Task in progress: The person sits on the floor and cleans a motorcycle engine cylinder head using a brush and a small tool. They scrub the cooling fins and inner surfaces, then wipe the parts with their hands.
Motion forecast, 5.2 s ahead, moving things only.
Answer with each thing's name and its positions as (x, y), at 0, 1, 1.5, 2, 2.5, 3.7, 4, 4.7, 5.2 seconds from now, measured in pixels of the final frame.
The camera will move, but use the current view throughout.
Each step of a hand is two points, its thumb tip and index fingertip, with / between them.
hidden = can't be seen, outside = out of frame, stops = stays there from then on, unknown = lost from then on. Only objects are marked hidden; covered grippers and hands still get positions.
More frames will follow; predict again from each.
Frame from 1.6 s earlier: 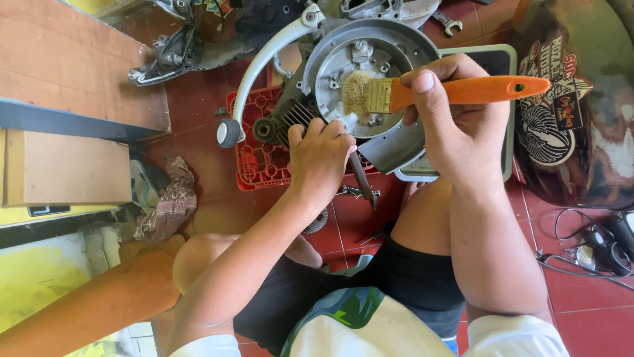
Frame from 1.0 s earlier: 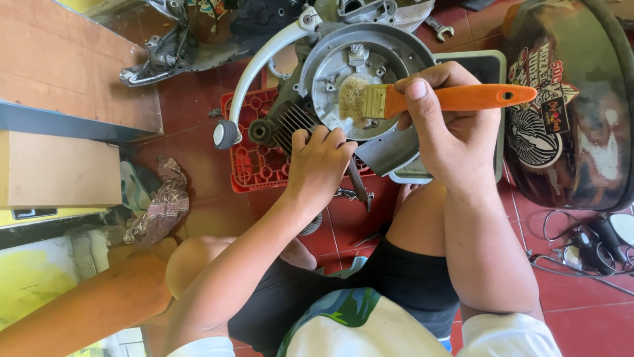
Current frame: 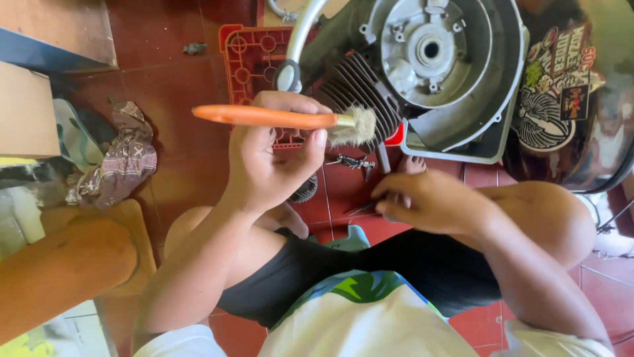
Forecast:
orange-handled paintbrush: (287, 119) (245, 114) (296, 115) (307, 128) (384, 170) (415, 45) (367, 56) (482, 22) (392, 121)
curved silver kick-start lever: (305, 20) (305, 20) (305, 20) (305, 20) (305, 20) outside outside outside outside
thin dark metal tool: (362, 208) (357, 212) (342, 189) (340, 186) stops
left hand: (320, 128)/(312, 112) (267, 129)/(264, 112) (304, 124)/(305, 111) (305, 128)/(308, 130) (354, 155)/(365, 150) (305, 77)/(302, 57) (306, 78)/(301, 53) (311, 93)/(303, 48) (261, 29)/outside
right hand: (381, 209)/(375, 198) (364, 199)/(363, 201) (338, 193)/(350, 184) (343, 189)/(348, 180) (361, 203)/(388, 170) (388, 36)/(405, 34) (345, 51)/(365, 55) outside/(464, 12) (370, 118)/(378, 135)

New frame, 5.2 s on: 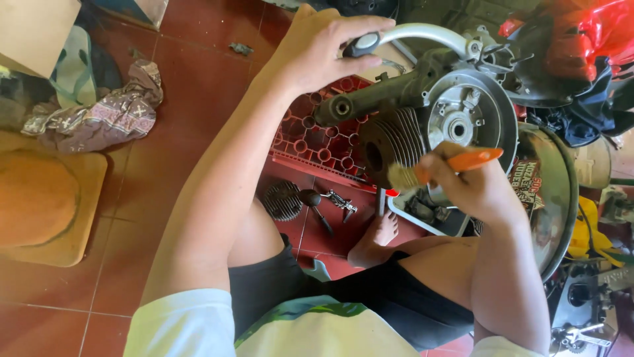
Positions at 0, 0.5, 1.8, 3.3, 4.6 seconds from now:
orange-handled paintbrush: (444, 167) (384, 164) (327, 171) (415, 195) (370, 212)
curved silver kick-start lever: (416, 31) (404, 45) (404, 54) (405, 52) (398, 57)
left hand: (377, 62)/(390, 28) (387, 92)/(391, 65) (385, 127)/(393, 81) (384, 125)/(390, 77) (386, 124)/(395, 72)
right hand: (428, 158)/(426, 174) (370, 154)/(377, 164) (331, 173)/(327, 170) (410, 193)/(414, 196) (357, 225)/(349, 218)

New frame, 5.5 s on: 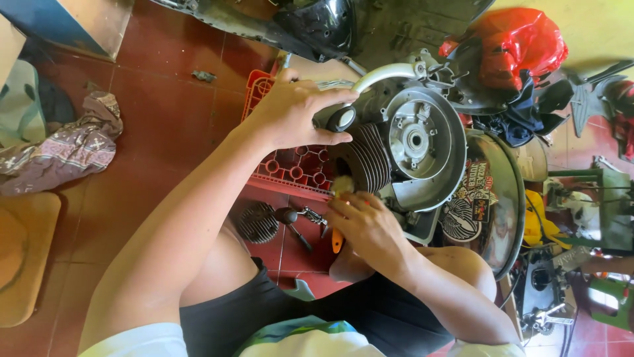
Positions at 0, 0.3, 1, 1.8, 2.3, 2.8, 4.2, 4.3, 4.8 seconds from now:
orange-handled paintbrush: (339, 213) (342, 192) (396, 171) (436, 155) (434, 155) (412, 162) (319, 191) (316, 188) (316, 185)
curved silver kick-start lever: (376, 75) (373, 76) (388, 76) (388, 77) (387, 75) (388, 77) (364, 78) stops
right hand: (329, 223)/(328, 218) (333, 205)/(333, 195) (386, 178)/(386, 178) (424, 150)/(420, 149) (422, 149)/(419, 148) (402, 158)/(398, 157) (335, 182)/(334, 188) (333, 180)/(331, 186) (329, 182)/(322, 180)

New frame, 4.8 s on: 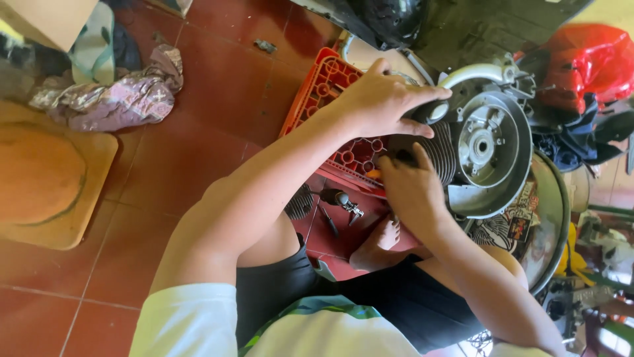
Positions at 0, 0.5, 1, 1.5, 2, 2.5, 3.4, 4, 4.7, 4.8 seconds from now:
orange-handled paintbrush: (379, 173) (384, 163) (405, 133) (458, 98) (438, 76) (416, 84) (446, 77) (407, 106) (344, 170) (341, 175)
curved silver kick-start lever: (466, 72) (466, 72) (464, 70) (473, 54) (476, 44) (476, 45) (476, 45) (473, 57) (464, 71) (464, 74)
left hand: (431, 137)/(445, 91) (430, 134)/(447, 89) (431, 124)/(442, 85) (427, 70)/(440, 42) (430, 51)/(431, 21) (431, 54)/(431, 24) (433, 58)/(433, 29) (434, 95)/(436, 60) (434, 131)/(439, 93) (432, 132)/(436, 93)
right hand: (393, 172)/(386, 169) (383, 142)/(375, 137) (381, 134)/(389, 130) (443, 86)/(444, 80) (430, 71)/(431, 89) (406, 86)/(410, 100) (435, 80)/(444, 85) (404, 104)/(407, 115) (349, 162)/(336, 157) (341, 180)/(332, 162)

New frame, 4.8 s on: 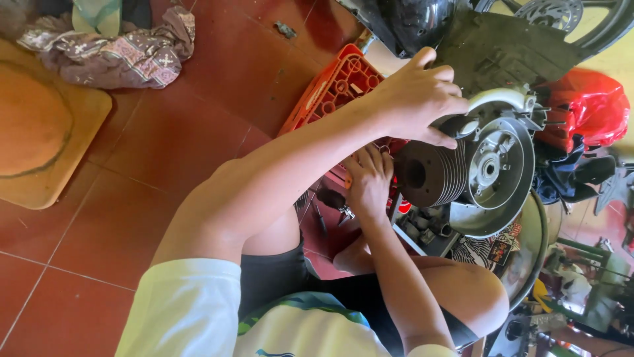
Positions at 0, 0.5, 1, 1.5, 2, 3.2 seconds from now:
orange-handled paintbrush: (350, 176) (372, 165) (343, 167) (346, 146) (345, 128) (343, 132)
left hand: (453, 148)/(463, 110) (448, 151)/(451, 106) (442, 148)/(440, 109) (406, 120)/(395, 102) (379, 112)/(375, 96) (379, 108)/(375, 83)
right hand: (348, 180)/(343, 161) (366, 168)/(356, 158) (339, 164)/(331, 162) (345, 150)/(334, 144) (342, 136)/(339, 130) (343, 142)/(338, 139)

